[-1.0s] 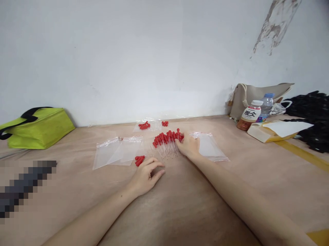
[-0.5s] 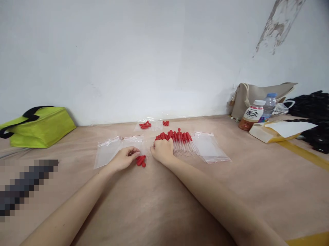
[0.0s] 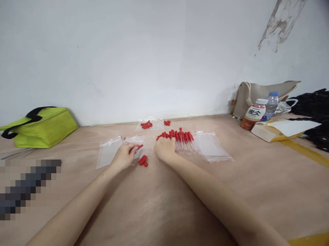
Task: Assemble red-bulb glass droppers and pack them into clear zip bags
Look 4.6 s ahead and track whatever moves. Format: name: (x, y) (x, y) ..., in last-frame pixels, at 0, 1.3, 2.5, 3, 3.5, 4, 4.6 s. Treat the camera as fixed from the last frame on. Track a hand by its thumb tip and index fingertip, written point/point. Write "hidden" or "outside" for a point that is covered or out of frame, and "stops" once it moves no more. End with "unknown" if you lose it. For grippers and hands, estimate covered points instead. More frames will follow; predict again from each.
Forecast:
red rubber dropper bulb: (140, 146) (167, 172) (169, 171) (184, 134) hidden hidden hidden
red rubber dropper bulb: (142, 160) (142, 160) (142, 160) (142, 160) (142, 160) (143, 157) (147, 151)
left hand: (139, 148)/(141, 149) (171, 173)/(172, 174) (167, 172)/(171, 167) (166, 172)/(170, 171) (151, 155)/(151, 153) (149, 162)/(146, 158) (150, 151)/(151, 150)
right hand: (159, 145)/(160, 144) (186, 171)/(182, 172) (185, 171)/(186, 174) (184, 137)/(186, 144) (166, 143)/(169, 146) (152, 147)/(154, 144) (190, 155)/(185, 153)

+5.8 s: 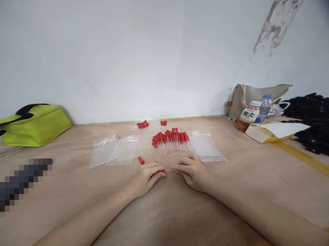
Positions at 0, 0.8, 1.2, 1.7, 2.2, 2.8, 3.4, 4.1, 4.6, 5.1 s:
red rubber dropper bulb: (162, 172) (161, 176) (162, 176) (154, 165) (154, 165) (150, 167) (173, 165) (177, 161) (178, 159) (175, 164)
clear glass dropper tube: (171, 170) (170, 175) (169, 175) (189, 144) hidden hidden hidden hidden hidden hidden
clear glass dropper tube: hidden hidden hidden hidden hidden hidden hidden hidden (159, 159) (166, 165)
left hand: (165, 172)/(167, 175) (166, 177)/(166, 178) (165, 176)/(167, 177) (154, 164)/(154, 156) (142, 154)/(143, 153) (139, 146)/(135, 148) (145, 139)/(141, 143) (153, 138)/(150, 142) (154, 162)/(158, 160) (160, 168)/(165, 165)
right hand: (179, 169)/(171, 169) (176, 172)/(174, 177) (173, 173)/(173, 179) (189, 145)/(187, 148) (181, 137)/(183, 138) (153, 165)/(152, 164) (174, 167)/(172, 166) (178, 163)/(176, 163) (179, 160)/(173, 157) (175, 167)/(173, 166)

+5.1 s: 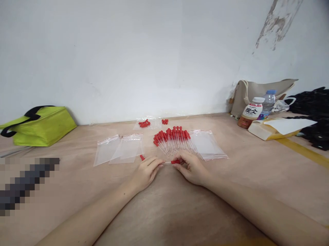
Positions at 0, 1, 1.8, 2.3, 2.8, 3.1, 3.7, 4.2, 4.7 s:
red rubber dropper bulb: (175, 162) (175, 167) (175, 161) (149, 135) (154, 140) stops
red rubber dropper bulb: (142, 158) (142, 158) (142, 158) (142, 158) (142, 158) (142, 158) (146, 159) (153, 169) (172, 165)
clear glass dropper tube: (167, 163) (168, 167) (168, 162) (146, 142) (153, 150) stops
left hand: (161, 166)/(166, 163) (163, 170)/(168, 168) (164, 165)/(169, 163) (148, 145)/(147, 145) (157, 146)/(152, 143) (148, 146)/(141, 146) (143, 156)/(144, 149) (151, 161)/(153, 156) (169, 168)/(173, 165)
right hand: (176, 164)/(174, 164) (175, 170)/(170, 168) (174, 164)/(168, 163) (181, 156)/(178, 147) (183, 157)/(179, 149) (182, 157)/(178, 150) (182, 157)/(178, 152) (178, 157)/(176, 151) (186, 147)/(181, 146)

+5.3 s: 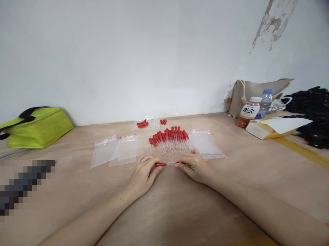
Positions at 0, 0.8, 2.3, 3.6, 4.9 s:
red rubber dropper bulb: (160, 165) (162, 170) (158, 168) (153, 138) hidden
clear glass dropper tube: (172, 164) (170, 168) (168, 167) (152, 148) hidden
left hand: (161, 167)/(163, 164) (163, 170)/(166, 172) (163, 169)/(163, 169) (156, 138)/(152, 137) (153, 142)/(151, 137)
right hand: (177, 165)/(176, 165) (176, 167)/(169, 166) (175, 165)/(177, 170) (177, 161)/(176, 162) (210, 136)/(211, 136)

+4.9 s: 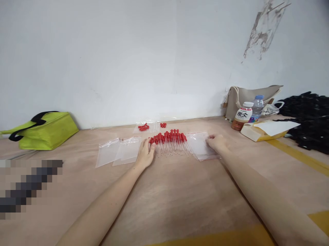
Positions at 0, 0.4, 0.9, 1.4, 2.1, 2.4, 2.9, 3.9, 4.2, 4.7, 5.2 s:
red rubber dropper bulb: hidden (149, 140) (149, 140) (149, 140) (149, 140) (149, 140) (145, 135) (159, 171) (162, 172) (164, 173) (165, 172)
clear glass dropper tube: hidden (149, 149) (149, 149) (149, 149) (149, 149) (149, 149) (155, 156) (169, 171) (172, 172) (174, 172) (175, 171)
clear zip bag: (203, 146) (182, 163) (176, 172) (175, 178) (171, 169) (171, 166) (172, 165) (170, 170) (170, 172) stops
left hand: (153, 143)/(151, 139) (157, 166)/(159, 159) (161, 179)/(169, 171) (161, 201)/(173, 181) (154, 181)/(162, 176) (148, 142)/(146, 142) (147, 134)/(145, 133) (157, 174)/(156, 172) (157, 172)/(163, 172) (158, 177)/(159, 176) (146, 150)/(145, 147)
right hand: (206, 138)/(208, 138) (184, 169)/(187, 173) (182, 185)/(175, 166) (184, 192)/(171, 172) (180, 178)/(173, 162) (176, 173)/(169, 158) (176, 174)/(170, 159) (175, 177)/(168, 161) (178, 179)/(171, 158) (183, 177)/(176, 159) (183, 177)/(176, 160)

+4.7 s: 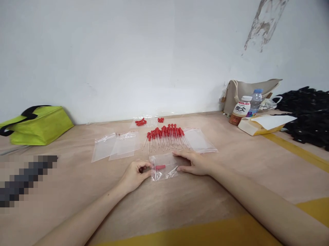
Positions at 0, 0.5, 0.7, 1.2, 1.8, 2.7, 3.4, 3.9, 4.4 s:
red rubber dropper bulb: (160, 167) (162, 166) (162, 166) (162, 166) (162, 166) (157, 167) (155, 160) stops
red-bulb glass dropper: (149, 136) (149, 136) (149, 136) (137, 129) (128, 154) (153, 167) (157, 163) (158, 161) (158, 161)
red-bulb glass dropper: hidden hidden hidden (150, 139) (150, 139) (150, 139) (150, 139) (149, 137) (140, 135)
left hand: (155, 171)/(155, 170) (143, 145)/(142, 141) (146, 132)/(144, 131) (141, 125)/(141, 127) (128, 152)/(126, 149) (151, 168)/(151, 165) (145, 161)/(144, 159) (150, 139)/(148, 136) (145, 137)/(143, 135)
right hand: (179, 171)/(172, 154) (179, 171)/(172, 154) (179, 171)/(172, 155) (179, 171)/(173, 155) (178, 171)/(172, 155) (173, 172)/(167, 156) stops

